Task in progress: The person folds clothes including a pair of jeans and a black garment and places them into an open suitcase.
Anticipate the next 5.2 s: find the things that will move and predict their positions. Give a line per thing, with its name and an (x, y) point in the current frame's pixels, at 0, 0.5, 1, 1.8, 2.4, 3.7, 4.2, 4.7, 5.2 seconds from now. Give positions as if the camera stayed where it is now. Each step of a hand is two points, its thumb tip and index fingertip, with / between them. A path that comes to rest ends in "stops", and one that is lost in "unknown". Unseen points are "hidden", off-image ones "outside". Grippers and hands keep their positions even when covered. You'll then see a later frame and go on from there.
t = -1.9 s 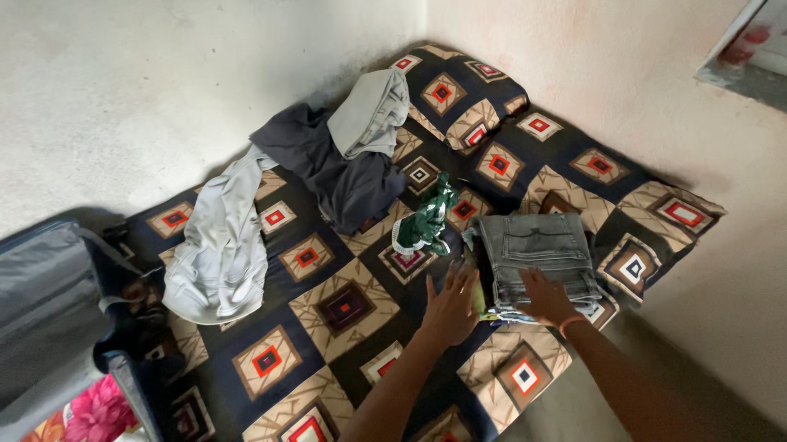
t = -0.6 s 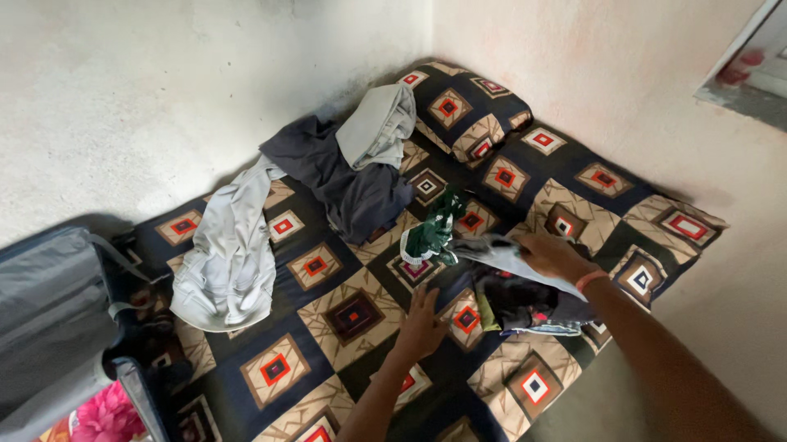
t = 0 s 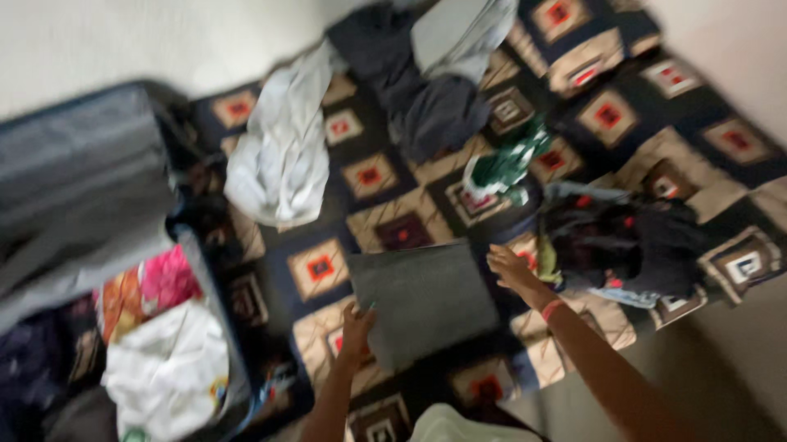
left hand: (373, 308)/(359, 302) (399, 354)/(384, 327) (407, 366)/(391, 329) (397, 354)/(388, 337) (393, 339)/(387, 333) (399, 300)/(394, 296) (324, 313)/(324, 315) (329, 342)/(313, 343) (336, 354)/(329, 363)
right hand: (490, 262)/(485, 251) (467, 321)/(469, 285) (467, 329)/(469, 286) (465, 332)/(472, 293) (467, 300)/(474, 282) (462, 287)/(468, 273) (492, 274)/(497, 262) (496, 262)/(502, 236) (485, 263)/(490, 252)

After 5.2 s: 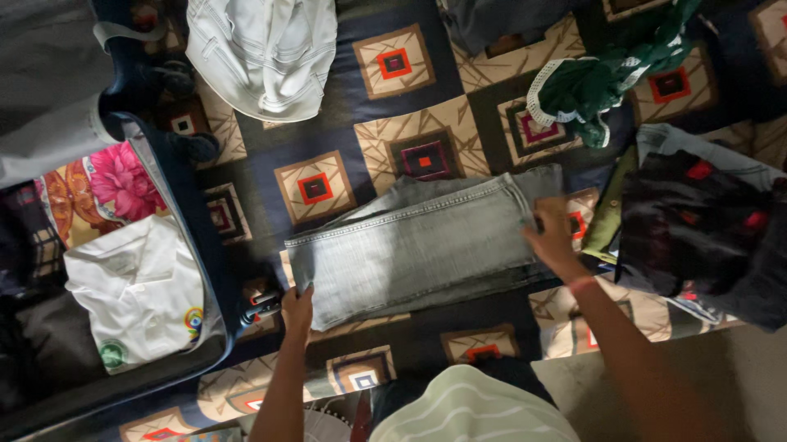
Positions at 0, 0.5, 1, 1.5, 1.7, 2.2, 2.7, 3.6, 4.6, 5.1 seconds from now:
left hand: (313, 287)/(305, 291) (310, 284)/(305, 280) (314, 286)/(299, 285) (361, 283)/(352, 252) (391, 291)/(389, 262) (394, 267)/(392, 262) (337, 278)/(332, 273) (330, 283)/(312, 270) (400, 302)/(378, 255) (393, 301)/(376, 256)
right hand: (520, 228)/(531, 213) (527, 246)/(529, 233) (515, 246)/(532, 233) (529, 243)/(536, 242) (523, 242)/(532, 234) (423, 297)/(416, 281) (428, 268)/(428, 259) (419, 274)/(421, 240) (489, 243)/(490, 213) (538, 239)/(566, 213)

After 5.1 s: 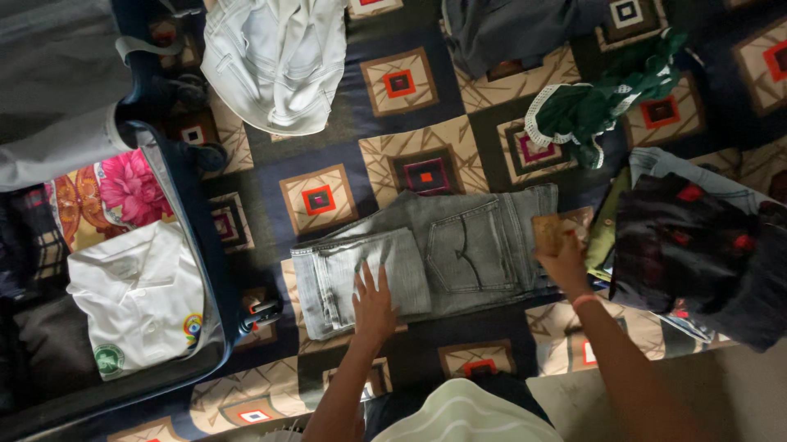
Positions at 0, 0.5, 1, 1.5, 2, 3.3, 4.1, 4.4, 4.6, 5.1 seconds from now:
grey jeans: (427, 258) (433, 258) (375, 280) (361, 282) (366, 288) (366, 280) (361, 278) (358, 274) (364, 277) (332, 246)
left hand: (396, 311)/(380, 266) (398, 301)/(384, 267) (372, 284)/(371, 275) (332, 304)/(342, 286) (341, 315)/(332, 297) (324, 289)/(319, 274) (319, 276)/(303, 266) (317, 276)/(286, 266) (318, 276)/(275, 270) (283, 282)/(271, 254)
right hand: (539, 253)/(566, 227) (534, 266)/(531, 261) (399, 322)/(408, 265) (341, 343)/(359, 293) (404, 283)/(398, 275) (399, 211)/(406, 213) (388, 212)/(390, 206) (386, 214)/(397, 200) (398, 222)/(411, 202) (397, 244)/(393, 216)

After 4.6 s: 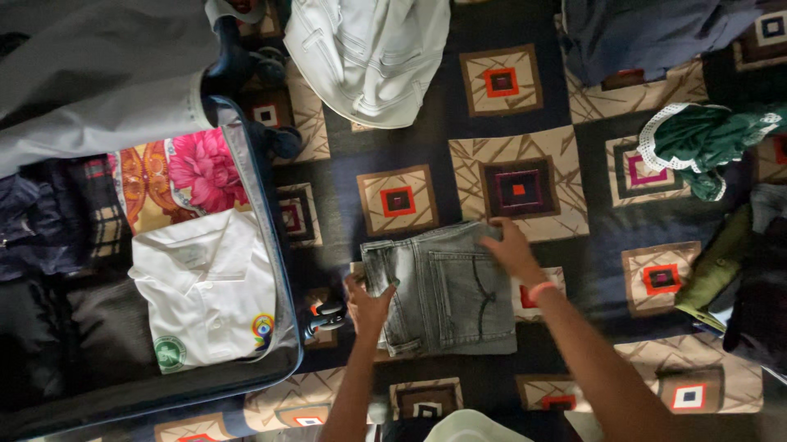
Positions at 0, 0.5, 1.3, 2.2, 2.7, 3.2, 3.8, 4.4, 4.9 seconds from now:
grey jeans: (440, 291) (443, 266) (420, 240) (419, 240) (419, 240) (416, 240) (421, 243) stops
left hand: (391, 285)/(345, 275) (384, 299)/(374, 268) (394, 307)/(397, 318) (391, 305)/(396, 308) (396, 310)/(398, 313) (386, 310)/(372, 313) (393, 315)/(381, 312) (374, 302)/(366, 301) (376, 307)/(368, 303)
right hand: (482, 237)/(495, 217) (518, 271)/(517, 242) (503, 271)/(499, 279) (487, 266)/(489, 272) (489, 272)/(490, 271) (486, 274)/(489, 269) (493, 277)/(492, 270) (496, 268)/(493, 273) (497, 272)/(493, 273)

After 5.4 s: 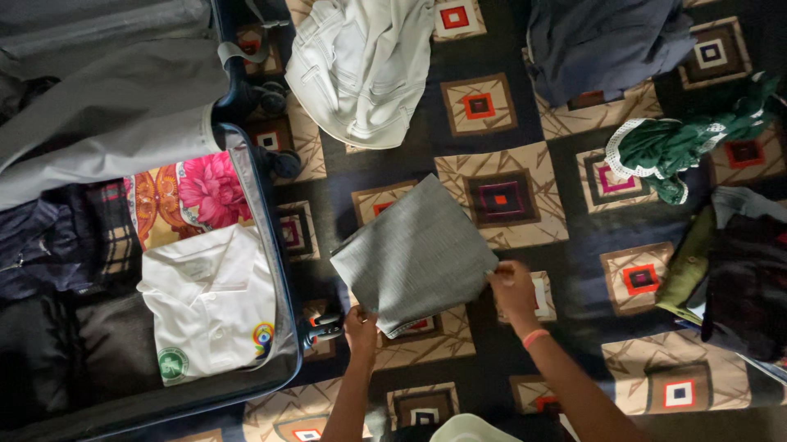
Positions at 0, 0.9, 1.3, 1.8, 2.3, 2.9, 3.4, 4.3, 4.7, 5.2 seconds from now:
left hand: (375, 313)/(369, 308) (356, 260)/(326, 243) (348, 252)/(353, 242) (361, 249)/(356, 238) (364, 239)/(365, 235) (372, 235)/(370, 229) (373, 233)/(368, 231) (372, 234)/(371, 226) (373, 238)/(369, 221) (406, 269)/(385, 239)
right hand: (489, 275)/(493, 268) (435, 265)/(436, 228) (437, 267)/(436, 229) (442, 242)/(438, 216) (413, 208)/(413, 202) (401, 208)/(402, 201) (400, 211)/(397, 198) (402, 208)/(402, 197) (405, 206)/(404, 192) (438, 220)/(439, 188)

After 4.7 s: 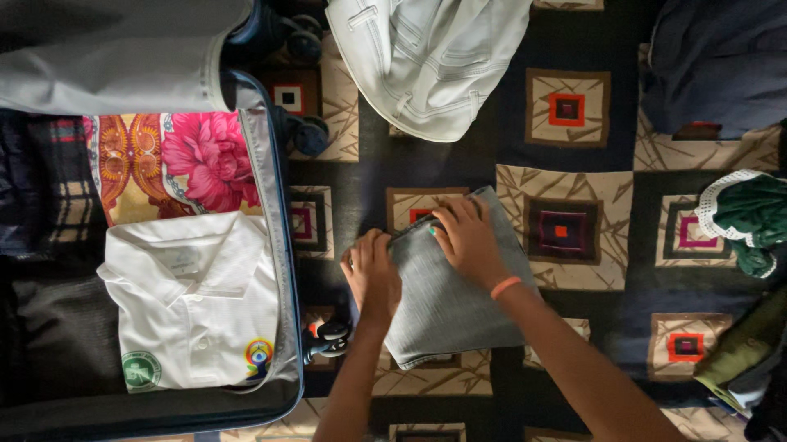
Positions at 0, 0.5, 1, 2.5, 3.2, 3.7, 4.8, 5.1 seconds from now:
grey jeans: (451, 282) (448, 277) (437, 276) (484, 397) outside outside (111, 379) (146, 277)
left hand: (387, 258)/(385, 237) (422, 303)/(402, 263) (400, 310)/(343, 296) (416, 441)/(405, 390) outside outside outside/(9, 365) (45, 279)/(62, 275)
right hand: (435, 230)/(435, 211) (472, 254)/(481, 216) (501, 267)/(521, 236) (576, 382)/(564, 354) (672, 401)/(610, 371) (616, 407)/(556, 363) (213, 346)/(243, 307) (225, 267)/(247, 244)

